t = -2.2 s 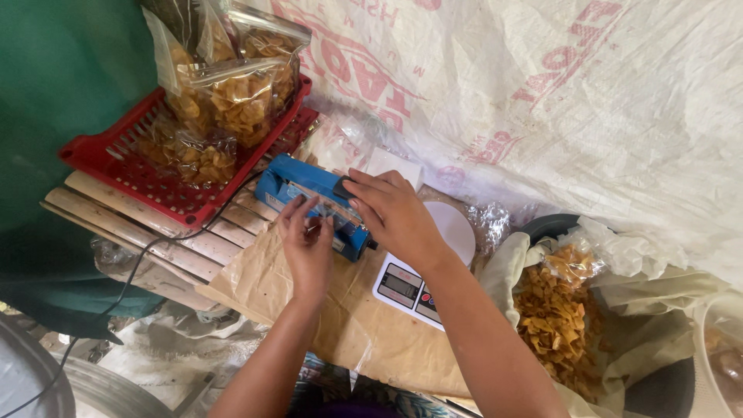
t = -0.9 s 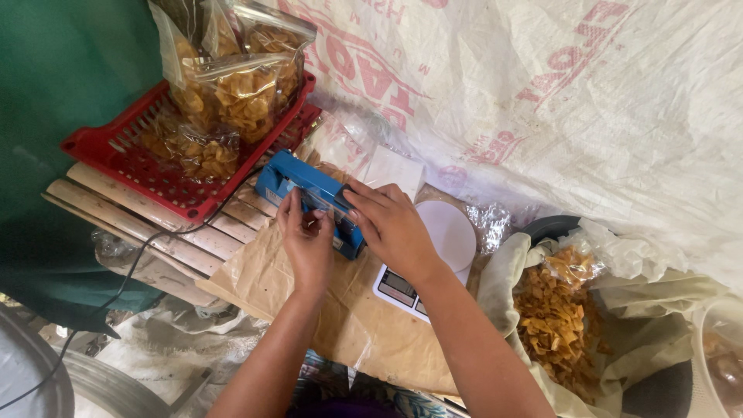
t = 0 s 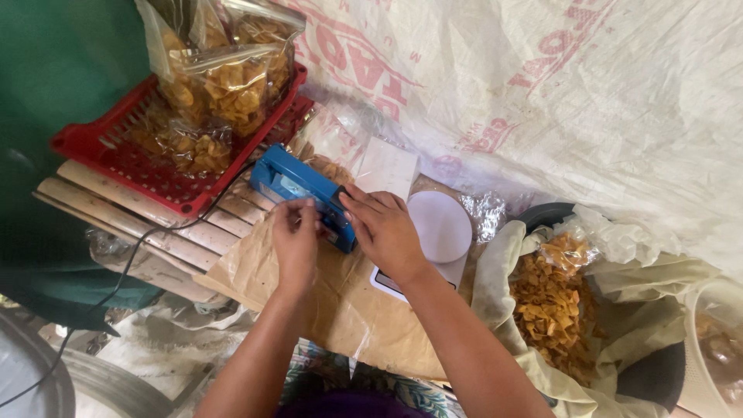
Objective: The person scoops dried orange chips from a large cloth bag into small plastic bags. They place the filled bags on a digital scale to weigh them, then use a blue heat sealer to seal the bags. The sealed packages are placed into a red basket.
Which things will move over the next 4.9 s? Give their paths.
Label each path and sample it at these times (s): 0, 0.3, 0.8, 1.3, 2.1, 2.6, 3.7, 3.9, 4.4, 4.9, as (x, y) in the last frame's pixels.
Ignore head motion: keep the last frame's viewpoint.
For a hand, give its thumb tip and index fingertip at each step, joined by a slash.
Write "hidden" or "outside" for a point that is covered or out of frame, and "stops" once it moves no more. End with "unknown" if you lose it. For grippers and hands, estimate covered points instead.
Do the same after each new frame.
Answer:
small filled bag of chips: (325, 168) (324, 170) (327, 171) (326, 169) (388, 217) (433, 251) (187, 140) (217, 149) stops
left hand: (309, 202)/(309, 205) (319, 207)/(320, 216) (318, 209)/(320, 217) (311, 203)/(315, 211) (350, 200)/(355, 210) (433, 219)/(424, 196) (155, 101)/(144, 92) (190, 102)/(158, 76) (377, 207)/(385, 191) (381, 219)/(389, 198)
right hand: (349, 219)/(342, 198) (348, 220)/(342, 198) (349, 219)/(343, 197) (348, 220)/(343, 196) (377, 224)/(384, 175) (441, 250)/(431, 234) (450, 262)/(443, 240) (490, 259)/(484, 242) (393, 219)/(385, 204) (391, 209)/(386, 201)

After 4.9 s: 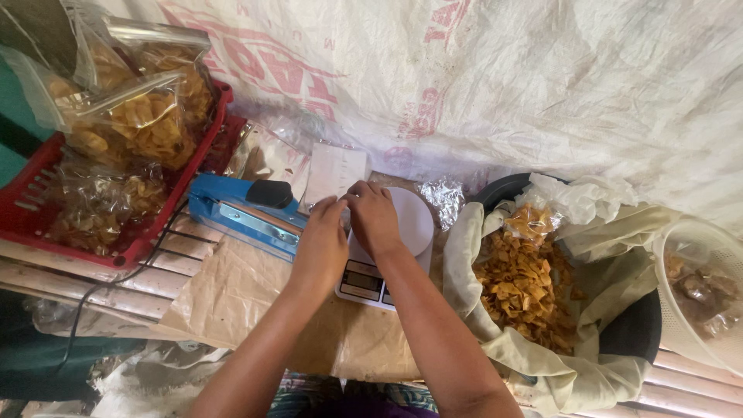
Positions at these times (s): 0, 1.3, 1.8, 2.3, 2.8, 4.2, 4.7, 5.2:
small clear plastic bag: (339, 186) (434, 220) (432, 217) (420, 240) (416, 237) (515, 268) (507, 261) (524, 254)
left hand: (339, 223)/(342, 201) (411, 215)/(425, 224) (400, 213)/(399, 205) (414, 229)/(418, 227) (417, 216)/(404, 226) (501, 266)/(516, 242) (496, 262)/(512, 237) (512, 249)/(529, 227)
right hand: (352, 210)/(344, 202) (476, 208)/(466, 203) (470, 227)/(461, 219) (415, 251)/(434, 228) (420, 237)/(427, 220) (561, 263)/(556, 264) (515, 253)/(523, 248) (538, 275)/(539, 268)

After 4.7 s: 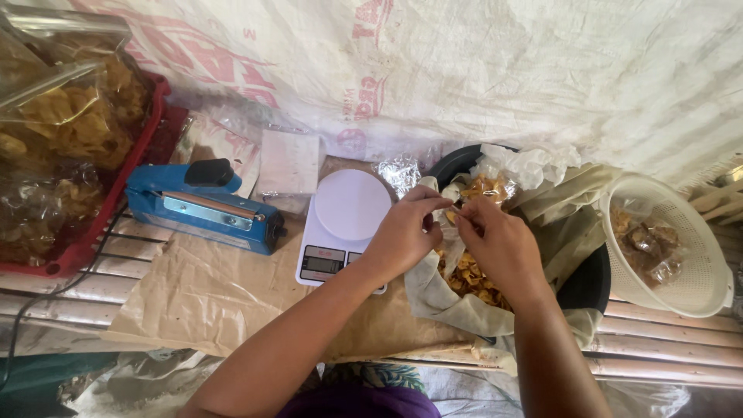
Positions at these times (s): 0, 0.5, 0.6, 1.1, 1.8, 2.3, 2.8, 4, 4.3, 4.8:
small clear plastic bag: (449, 226) (466, 219) (467, 217) (470, 230) (458, 234) (463, 220) (456, 218) (462, 219) (457, 215) (455, 214)
left hand: (439, 230)/(452, 203) (454, 215)/(468, 191) (455, 215)/(469, 192) (458, 224)/(475, 198) (461, 224)/(475, 200) (457, 213)/(464, 203) (447, 214)/(463, 190) (455, 221)/(463, 196) (451, 220)/(459, 195) (446, 219)/(454, 193)
right hand: (454, 218)/(463, 213) (486, 239)/(488, 232) (480, 255)/(482, 249) (492, 225)/(490, 212) (467, 224)/(471, 214) (478, 224)/(476, 213) (478, 254)/(477, 250) (499, 231)/(504, 215) (500, 249)/(496, 235) (511, 246)/(501, 235)

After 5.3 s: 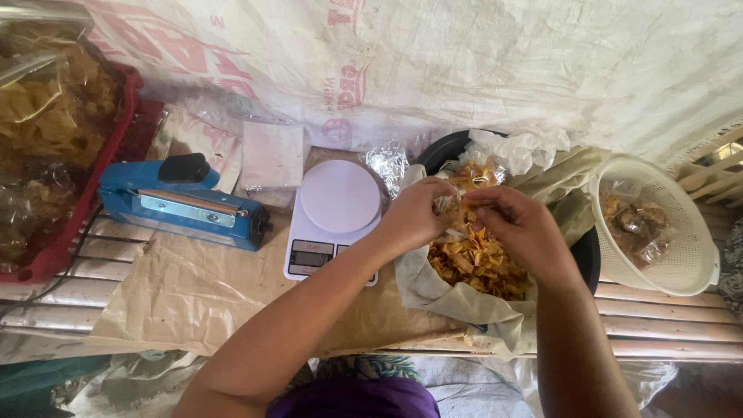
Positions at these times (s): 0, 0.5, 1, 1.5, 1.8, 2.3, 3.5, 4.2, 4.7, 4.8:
small clear plastic bag: (449, 209) (443, 187) (446, 190) (445, 199) (454, 191) (449, 186) (437, 199) (438, 197) (462, 203) (458, 195)
left hand: (452, 219)/(453, 193) (437, 186)/(444, 158) (444, 196)/(447, 168) (450, 200)/(457, 176) (446, 190)/(454, 163) (441, 191)/(447, 160) (425, 195)/(435, 162) (429, 202)/(437, 167) (461, 208)/(464, 175) (451, 205)/(454, 169)
right hand: (479, 216)/(468, 199) (469, 198)/(461, 186) (480, 192)/(483, 188) (453, 192)/(457, 182) (481, 182)/(475, 174) (479, 182)/(516, 143) (467, 228)/(467, 215) (459, 194)/(463, 192) (477, 201)/(472, 185) (490, 183)/(485, 174)

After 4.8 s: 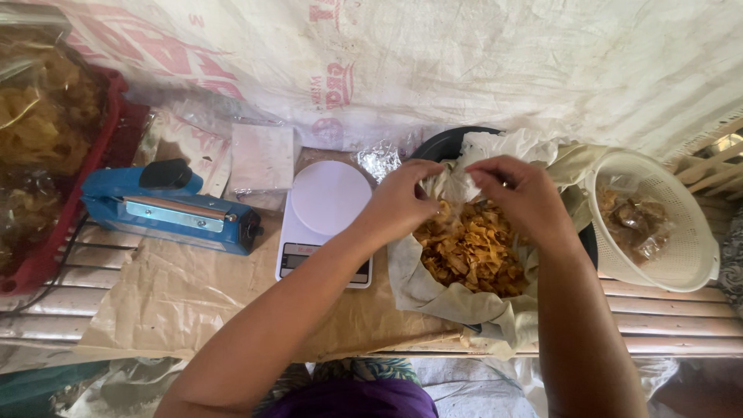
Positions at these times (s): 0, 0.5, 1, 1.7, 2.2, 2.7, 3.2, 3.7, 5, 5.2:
small clear plastic bag: (443, 195) (419, 190) (417, 191) (433, 198) (439, 199) (421, 183) (424, 187) (438, 193) stops
left hand: (436, 205)/(439, 169) (410, 196)/(419, 158) (410, 196)/(417, 158) (434, 212)/(440, 177) (436, 207)/(440, 169) (419, 190)/(425, 151) (424, 190)/(427, 156) (437, 198)/(442, 162) stops
right hand: (475, 181)/(471, 173) (459, 195)/(449, 179) (432, 206)/(438, 186) (477, 194)/(470, 185) (475, 177)/(469, 167) (442, 211)/(446, 207) (438, 211)/(436, 205) (441, 179)/(448, 172) (453, 175)/(446, 166) (452, 185)/(444, 172)

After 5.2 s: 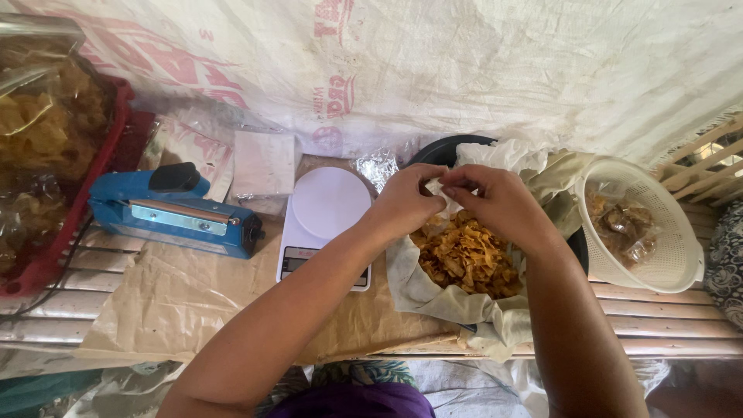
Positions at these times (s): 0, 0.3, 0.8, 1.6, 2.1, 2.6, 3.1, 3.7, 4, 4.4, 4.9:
left hand: (441, 202)/(444, 169) (443, 207)/(448, 168) (433, 202)/(438, 166) (429, 203)/(434, 169) (432, 206)/(438, 172) (447, 216)/(449, 182) (440, 214)/(444, 177) (447, 211)/(451, 176) (441, 209)/(448, 172) (436, 210)/(443, 174) (434, 214)/(442, 179)
right hand: (450, 190)/(443, 177) (448, 192)/(453, 177) (473, 238)/(472, 230) (478, 242)/(469, 226) (453, 240)/(454, 236) (471, 197)/(468, 185) (470, 240)/(471, 239) (463, 200)/(461, 196) (476, 238)/(479, 233) (493, 254)/(489, 246) (492, 244)/(487, 238)

